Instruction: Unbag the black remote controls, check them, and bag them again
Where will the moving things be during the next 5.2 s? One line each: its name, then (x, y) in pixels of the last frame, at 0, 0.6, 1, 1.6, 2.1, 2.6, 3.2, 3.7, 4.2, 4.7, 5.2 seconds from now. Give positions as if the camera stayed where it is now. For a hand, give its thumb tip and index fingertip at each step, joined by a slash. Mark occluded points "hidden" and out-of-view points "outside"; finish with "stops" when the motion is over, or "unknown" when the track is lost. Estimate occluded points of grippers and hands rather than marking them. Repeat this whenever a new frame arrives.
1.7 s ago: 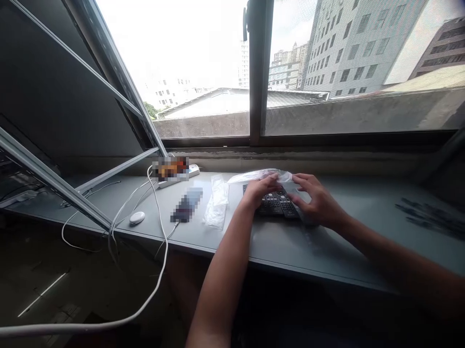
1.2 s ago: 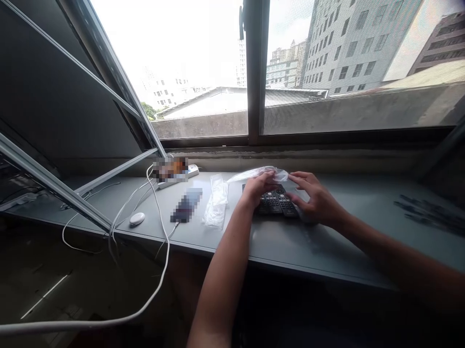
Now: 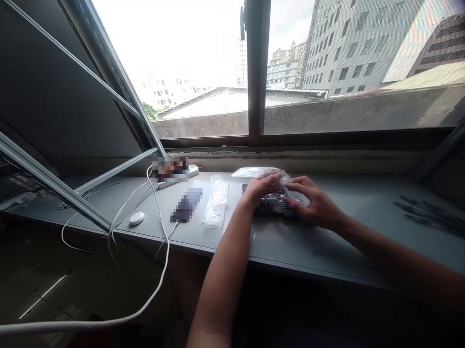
clear plastic bag: (264, 172) (263, 173) (265, 174) (265, 173) (265, 174) (264, 175) (269, 175) (268, 177) (268, 177) (262, 174) (250, 173)
left hand: (281, 175)/(282, 174) (280, 174)/(281, 174) (284, 177)/(285, 177) (274, 171)/(276, 173) (273, 172)/(274, 174) (274, 173)/(275, 174) (266, 169)/(271, 172) (247, 166)/(256, 166) (236, 166)/(246, 165) (264, 170)/(267, 166) (250, 166)/(253, 165)
right hand: (285, 199)/(279, 187) (286, 196)/(284, 189) (286, 197)/(282, 192) (288, 192)/(283, 185) (289, 191)/(283, 184) (287, 196)/(279, 185) (286, 200)/(277, 183) (285, 200)/(276, 182) (288, 199)/(278, 187) (289, 194)/(282, 182) (281, 204)/(278, 198)

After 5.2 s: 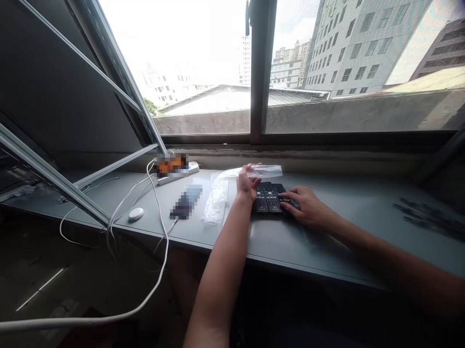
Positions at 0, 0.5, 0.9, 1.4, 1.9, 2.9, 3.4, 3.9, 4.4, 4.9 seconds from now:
black remote control: (286, 200) (286, 200) (284, 199) (285, 197) (295, 188) (304, 181) (304, 181) (302, 184) (305, 180) (298, 183)
right hand: (281, 203)/(277, 197) (281, 201)/(277, 197) (281, 199)/(276, 196) (285, 194)/(282, 196) (291, 184)/(296, 183) (305, 173)/(292, 175) (305, 176)/(295, 173) (307, 175)/(292, 174) (306, 173)/(293, 176) (301, 180)/(291, 176)

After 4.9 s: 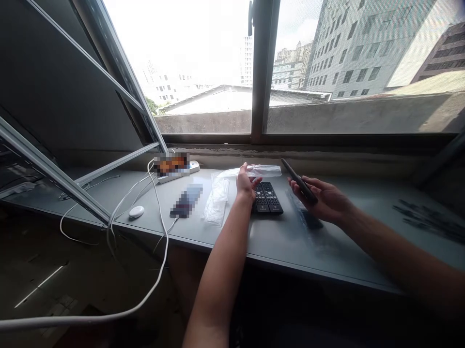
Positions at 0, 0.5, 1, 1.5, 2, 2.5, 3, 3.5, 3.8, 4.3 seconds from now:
black remote control: (299, 182) (301, 181) (304, 186) (301, 185) (296, 188) (304, 183) (301, 175) (295, 180) (291, 184) (290, 185)
left hand: (245, 163)/(252, 165) (245, 163)/(252, 165) (245, 162)/(252, 165) (245, 163)/(252, 165) (246, 165)/(251, 166) (246, 165)/(250, 167) (246, 165)/(250, 167) (241, 165)/(243, 164) (243, 164)/(246, 164) (278, 168)/(277, 170)
right hand: (302, 180)/(291, 176) (303, 179)/(292, 176) (305, 177)/(291, 177) (303, 177)/(291, 178) (296, 187)/(291, 180) (291, 189)/(299, 181) (292, 184)/(296, 177) (295, 183)/(296, 178) (292, 185)/(294, 181) (290, 184)/(290, 182)

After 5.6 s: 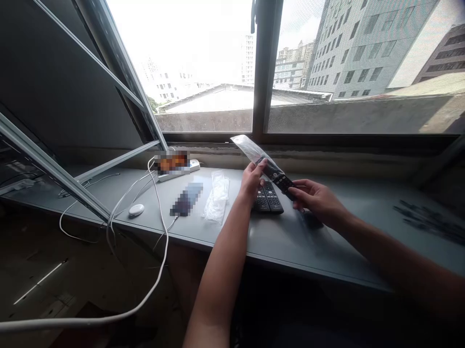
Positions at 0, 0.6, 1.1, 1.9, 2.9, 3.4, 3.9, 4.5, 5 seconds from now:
clear plastic bag: (253, 152) (264, 160) (264, 164) (267, 167) (277, 169) (274, 173) (277, 170) (279, 174) (282, 177)
left hand: (269, 159)/(270, 160) (284, 169)/(285, 170) (275, 162)/(278, 167) (276, 163)/(278, 168) (291, 175)/(293, 178) (275, 163)/(278, 166) (281, 165)/(285, 167) (273, 162)/(275, 164) (268, 161)/(267, 167)
right hand: (288, 189)/(289, 186) (287, 188)/(288, 182) (286, 189)/(287, 185) (282, 200)/(282, 188) (288, 191)/(295, 203) (284, 195)/(289, 201) (287, 189)/(291, 206) (291, 184)/(294, 202) (292, 185)/(298, 199)

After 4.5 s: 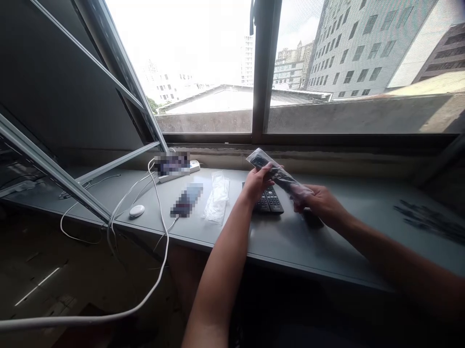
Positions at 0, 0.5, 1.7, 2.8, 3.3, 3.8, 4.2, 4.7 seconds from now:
clear plastic bag: (278, 174) (281, 178) (278, 173) (291, 181) (295, 180) (294, 183) (287, 186) (284, 185)
black remote control: (276, 173) (275, 174) (269, 169) (287, 179) (292, 176) (291, 180) (285, 184) (282, 183)
left hand: (273, 163)/(275, 165) (267, 162)/(266, 168) (263, 162)/(262, 167) (283, 169)/(284, 169) (285, 172)/(284, 169) (280, 171)/(277, 167) (278, 168)/(275, 169) (269, 166)/(265, 167)
right hand: (291, 185)/(294, 202) (292, 185)/(297, 200) (306, 177)/(298, 178) (294, 180)/(295, 190) (300, 182)/(283, 190) (296, 179)/(295, 189) (288, 186)/(287, 192) (290, 186)/(287, 185)

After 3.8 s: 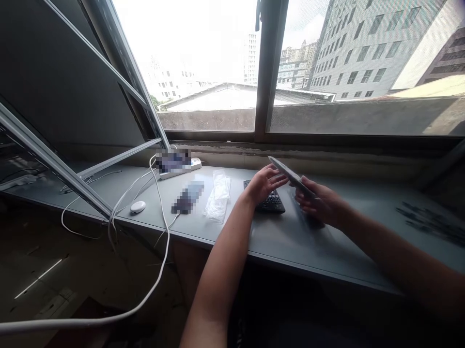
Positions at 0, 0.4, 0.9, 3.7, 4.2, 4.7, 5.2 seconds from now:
clear plastic bag: (296, 182) (289, 185) (286, 184) (286, 196) (285, 198) (282, 186) (282, 186)
black remote control: (293, 179) (287, 184) (284, 182) (289, 197) (288, 199) (286, 195) (285, 190)
left hand: (282, 170)/(280, 166) (280, 167)/(277, 168) (271, 165)/(267, 166) unknown
right hand: (298, 179)/(297, 189) (290, 186)/(289, 191) (293, 185)/(288, 184) (285, 199)/(284, 195) (285, 200)/(283, 196) unknown

